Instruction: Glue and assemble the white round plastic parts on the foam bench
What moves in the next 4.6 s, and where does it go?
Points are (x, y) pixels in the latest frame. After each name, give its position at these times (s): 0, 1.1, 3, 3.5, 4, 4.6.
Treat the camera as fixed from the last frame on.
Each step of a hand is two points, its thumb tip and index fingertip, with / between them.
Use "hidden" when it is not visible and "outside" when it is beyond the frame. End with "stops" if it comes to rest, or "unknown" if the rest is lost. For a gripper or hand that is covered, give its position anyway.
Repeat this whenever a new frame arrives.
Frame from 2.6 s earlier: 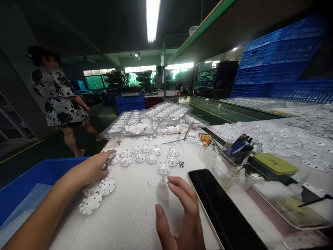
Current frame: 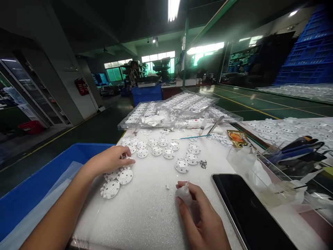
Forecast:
white round plastic shell: (143, 153) (144, 153) hidden hidden (175, 222) (179, 220)
left hand: (135, 160)/(130, 159) (146, 158)/(144, 150) unknown

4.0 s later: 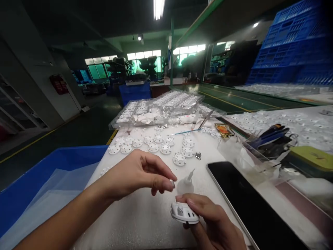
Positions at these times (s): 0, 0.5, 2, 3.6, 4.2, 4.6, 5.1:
translucent glue bottle: (186, 186) (186, 186) (186, 186) (186, 186) (210, 184) (239, 203) (205, 186)
white round plastic shell: (184, 212) (187, 210) (188, 206) (171, 200) (178, 208) (176, 199) (176, 200)
left hand: (175, 187)/(175, 179) (183, 205)/(182, 201) (177, 205)/(185, 206) (170, 197)/(168, 191) (181, 204)/(177, 198) (178, 194)/(174, 192) (176, 201)/(173, 192)

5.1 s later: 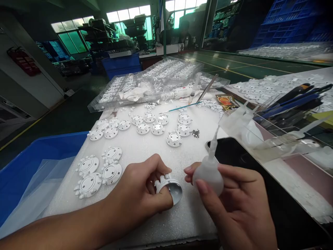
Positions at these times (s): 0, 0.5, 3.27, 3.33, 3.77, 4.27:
translucent glue bottle: (209, 174) (191, 179) hidden (226, 197) stops
white round plastic shell: (170, 189) (169, 186) (165, 177) stops
left hand: (169, 190)/(166, 179) (167, 188)/(167, 181) (168, 172)/(166, 169) stops
right hand: (199, 179)/(215, 168) (188, 185)/(192, 169) unknown

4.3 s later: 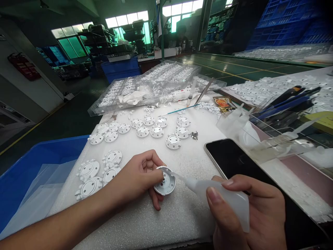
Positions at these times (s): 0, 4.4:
translucent glue bottle: (222, 199) (190, 170)
white round plastic shell: (164, 181) (177, 227)
left hand: (168, 174)/(165, 173) (174, 233)/(188, 243)
right hand: (211, 182)/(225, 182) (190, 229)/(173, 212)

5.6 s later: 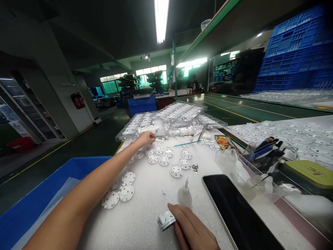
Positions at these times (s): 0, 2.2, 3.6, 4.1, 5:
translucent glue bottle: (185, 196) (185, 196) (199, 202) (203, 203) (184, 196)
white round plastic shell: (166, 220) (172, 195) (163, 185) (161, 184) (162, 187)
left hand: (157, 138)/(156, 138) (170, 205)/(167, 193) (165, 183)/(158, 176) (164, 181)/(158, 175) (166, 185)/(159, 179)

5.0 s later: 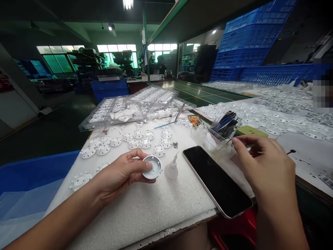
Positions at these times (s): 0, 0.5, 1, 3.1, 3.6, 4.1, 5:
white round plastic shell: (151, 167) (151, 165) (154, 171) (166, 190) hidden hidden (165, 185)
left hand: (155, 164)/(147, 160) (154, 163)/(146, 159) (157, 168)/(148, 163) (166, 204)/(167, 191) (160, 125)/(159, 126) (164, 121)/(161, 120) (160, 160)/(162, 156)

